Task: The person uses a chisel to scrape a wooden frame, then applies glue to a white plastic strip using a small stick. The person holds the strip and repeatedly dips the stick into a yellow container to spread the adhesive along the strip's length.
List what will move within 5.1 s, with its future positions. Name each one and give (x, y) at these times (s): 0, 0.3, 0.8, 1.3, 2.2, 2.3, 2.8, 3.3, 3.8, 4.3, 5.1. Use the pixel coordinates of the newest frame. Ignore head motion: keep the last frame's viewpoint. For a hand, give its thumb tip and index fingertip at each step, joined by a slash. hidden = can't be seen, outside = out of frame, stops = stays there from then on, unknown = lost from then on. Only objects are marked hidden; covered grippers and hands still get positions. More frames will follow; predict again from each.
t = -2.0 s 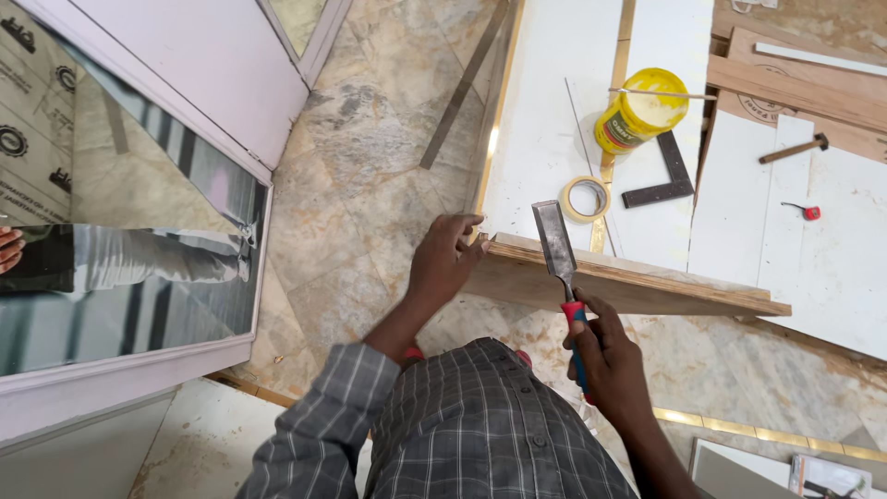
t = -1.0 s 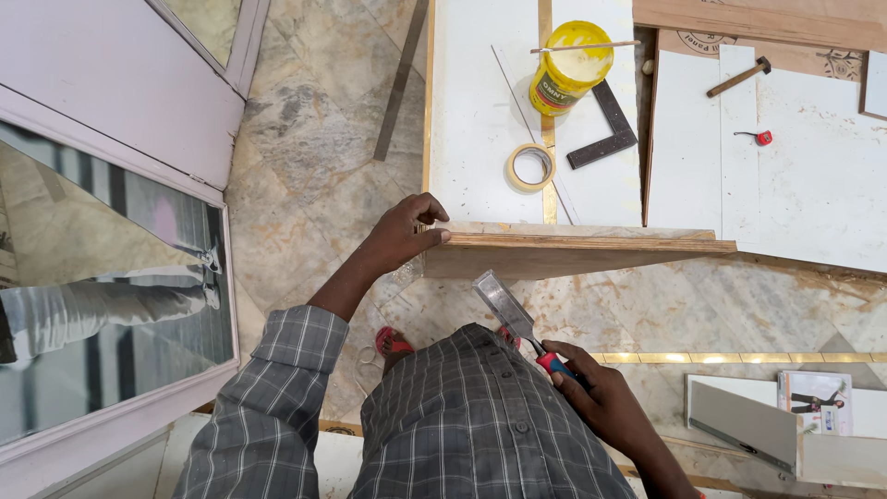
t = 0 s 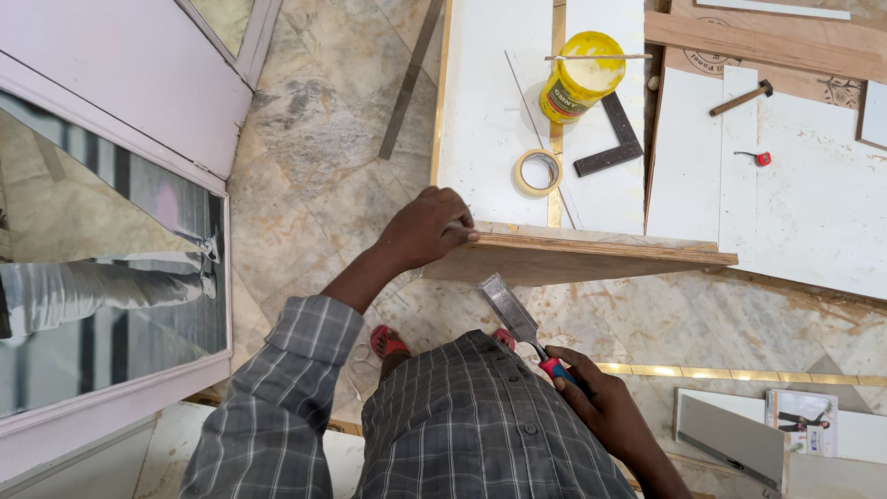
chisel with red and blue handle: (538, 348) (534, 346) (535, 344) (535, 340) (536, 342) (536, 342) (530, 346) (544, 332) (600, 272) (597, 275) (604, 265)
left hand: (475, 239)/(460, 230) (454, 237)/(448, 230) (466, 234)/(446, 232) (464, 189)/(449, 196) (449, 241)/(450, 234) (447, 237)/(449, 230) (419, 165)/(406, 173) (476, 230)/(449, 225) (425, 235)/(429, 237) (451, 225)/(456, 239) (449, 248)/(462, 256)
right hand: (554, 379)/(553, 353) (553, 378)/(548, 350) (552, 376)/(548, 347) (554, 374)/(548, 344) (553, 374)/(546, 345) (553, 375)/(547, 344) (551, 376)/(543, 346) (561, 363)/(557, 332) (630, 297)/(614, 273) (632, 291)/(607, 266) (639, 282)/(616, 258)

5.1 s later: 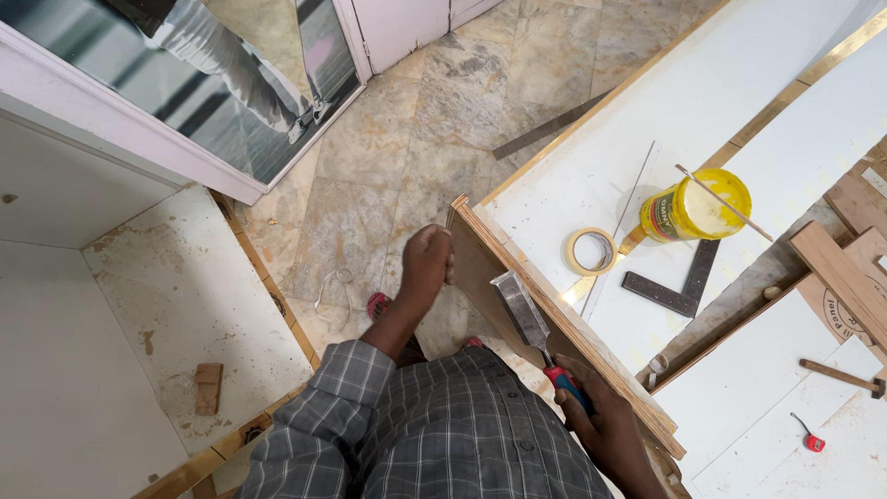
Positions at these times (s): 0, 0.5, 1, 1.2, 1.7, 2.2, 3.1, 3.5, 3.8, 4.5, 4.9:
chisel with red and blue handle: (546, 355) (556, 360) (556, 363) (559, 361) (552, 369) (555, 366) (559, 358) (556, 355) (558, 359) (566, 339) (606, 321)
left hand: (447, 230)/(452, 246) (472, 225)/(473, 247) (483, 283)/(480, 294) (453, 301)/(450, 293) (457, 216)/(451, 230) (455, 212)/(450, 223) (447, 238)/(449, 261) (457, 214)/(452, 224) (456, 211)/(455, 221) (451, 254)/(449, 268) (501, 275)/(481, 215)
right hand: (556, 391)/(561, 360) (562, 396)/(564, 362) (560, 396)/(565, 361) (562, 396)/(568, 361) (559, 400)/(563, 363) (558, 396)/(563, 361) (563, 393)/(568, 359) (559, 390)/(566, 355) (556, 393)/(565, 358) (568, 364)/(563, 337) (603, 355)/(603, 323)

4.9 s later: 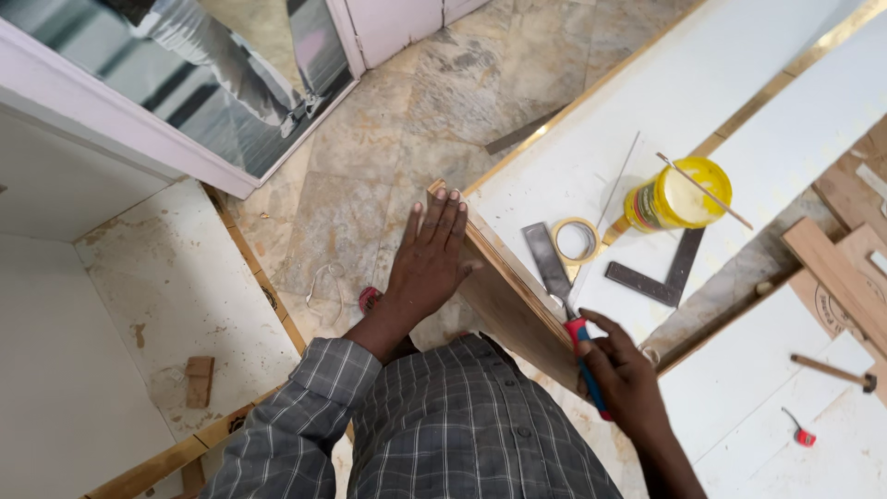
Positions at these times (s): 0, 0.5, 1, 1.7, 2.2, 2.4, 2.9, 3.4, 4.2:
chisel with red and blue handle: (567, 308) (682, 326) (736, 449) outside (744, 495) (731, 401) (596, 314) (563, 281) (563, 281)
left hand: (482, 265)/(462, 205) (511, 284)/(499, 208) (535, 338)/(563, 318) (578, 380)/(585, 380) (504, 357)/(501, 343) (484, 335)/(499, 322) (460, 384)/(455, 375) (575, 306)/(573, 291) (545, 273)/(553, 263)
right hand: (582, 345)/(584, 313) (658, 364)/(664, 334) (679, 483)/(702, 461) outside outside (683, 439)/(700, 419) (576, 335)/(577, 315) (635, 311)/(635, 311) (570, 297)/(586, 313)

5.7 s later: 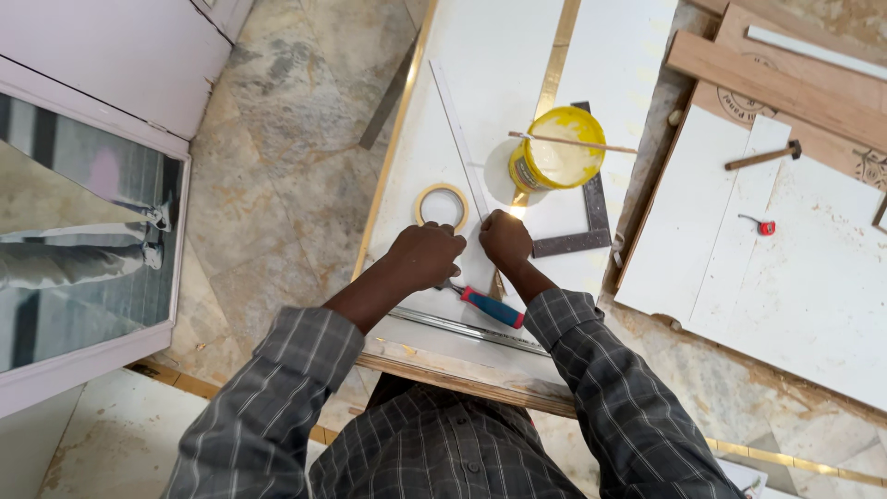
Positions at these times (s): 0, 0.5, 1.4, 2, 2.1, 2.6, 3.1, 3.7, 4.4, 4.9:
gold and white plastic strip: (467, 166) (473, 204) (392, 192) (435, 298) (431, 359) outside outside outside outside outside
left hand: (453, 275)/(451, 256) (426, 299)/(418, 270) (471, 263)/(472, 263) (567, 351)/(562, 340) (576, 372)/(569, 363) outside (637, 494)/(631, 470) (519, 484)/(513, 441) (338, 446)/(373, 411) (368, 443)/(398, 416)
right hand: (484, 233)/(488, 228) (494, 258)/(503, 255) (496, 299)/(491, 279) (621, 383)/(610, 369) (640, 389)/(626, 376) (693, 498)/(687, 486) (716, 466)/(694, 459) (561, 437)/(552, 446) (440, 430)/(438, 430) (403, 432)/(399, 408)

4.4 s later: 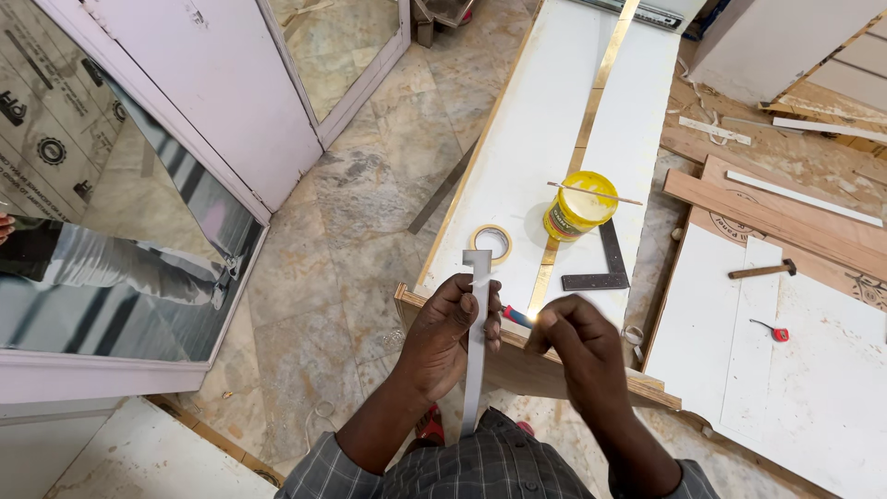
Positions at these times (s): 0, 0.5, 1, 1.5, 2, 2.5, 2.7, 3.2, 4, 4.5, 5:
gold and white plastic strip: (477, 347) (483, 352) (478, 358) (462, 362) (432, 356) (422, 360) (421, 357) (445, 319) (380, 328) (417, 318) (437, 327)
left hand: (469, 296)/(491, 289) (489, 305)/(507, 304) (497, 311)/(510, 312) (478, 314)/(491, 315) (451, 295)/(468, 299) (446, 301)/(459, 303) (446, 300)/(461, 300) (450, 329)/(458, 320) (372, 311)/(395, 300) (403, 328)/(422, 315) (422, 330)/(446, 318)
right hand: (543, 316)/(537, 325) (530, 273)/(528, 254) (515, 276)/(520, 274) (512, 258)/(508, 273) (490, 286)/(503, 264) (470, 279)/(476, 257) (461, 278)/(469, 263) (471, 280)/(477, 271) (409, 442)/(407, 433) (416, 350)/(422, 357) (445, 346)/(451, 366)

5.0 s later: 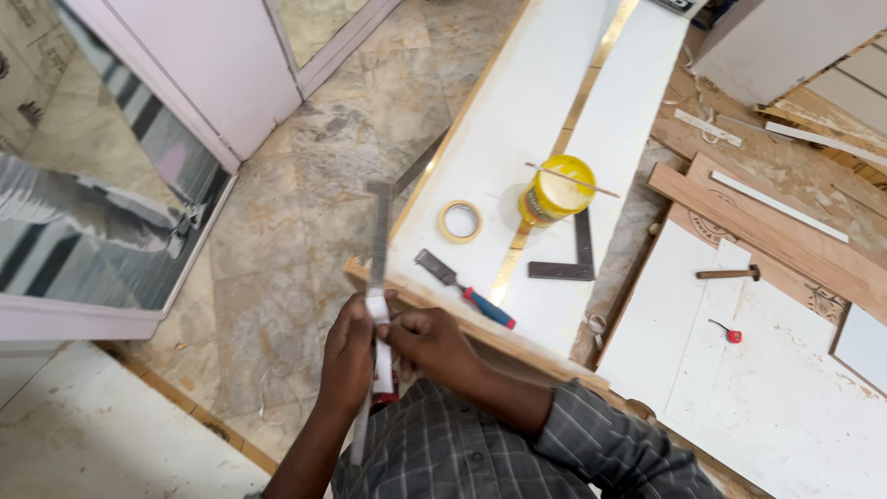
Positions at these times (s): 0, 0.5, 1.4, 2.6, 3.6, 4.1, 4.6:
gold and white plastic strip: (376, 308) (383, 320) (511, 273) (501, 274) (508, 273) (525, 267) (523, 262)
thin wooden stick: (571, 180) (571, 180) (554, 170) (550, 196) (587, 202) (588, 215) (598, 204)
left hand: (358, 310)/(388, 299) (392, 329)/(404, 322) (510, 279)/(516, 290) (500, 287)/(509, 297) (511, 283)/(512, 273) (527, 274)/(529, 258) (529, 262)/(531, 245)
right hand: (381, 330)/(386, 350) (565, 260)/(556, 255) (561, 203)/(575, 195) (566, 188)/(568, 188) (602, 220)/(592, 218) (599, 222)/(583, 224) (611, 219)/(592, 224)

